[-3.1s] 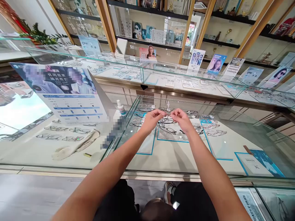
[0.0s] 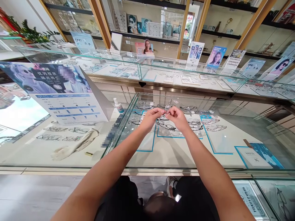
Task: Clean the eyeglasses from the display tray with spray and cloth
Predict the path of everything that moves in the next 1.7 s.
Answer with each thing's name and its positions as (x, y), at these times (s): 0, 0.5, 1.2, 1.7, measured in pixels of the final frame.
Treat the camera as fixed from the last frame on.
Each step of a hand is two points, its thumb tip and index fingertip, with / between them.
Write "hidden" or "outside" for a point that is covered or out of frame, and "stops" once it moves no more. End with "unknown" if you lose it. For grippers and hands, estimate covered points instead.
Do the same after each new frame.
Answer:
left hand: (164, 111)/(164, 113) (165, 111)/(164, 113) (163, 108)/(161, 108) (160, 107)/(159, 107)
right hand: (164, 115)/(173, 115) (165, 114)/(174, 115) (172, 110)/(181, 112) (172, 111)/(181, 113)

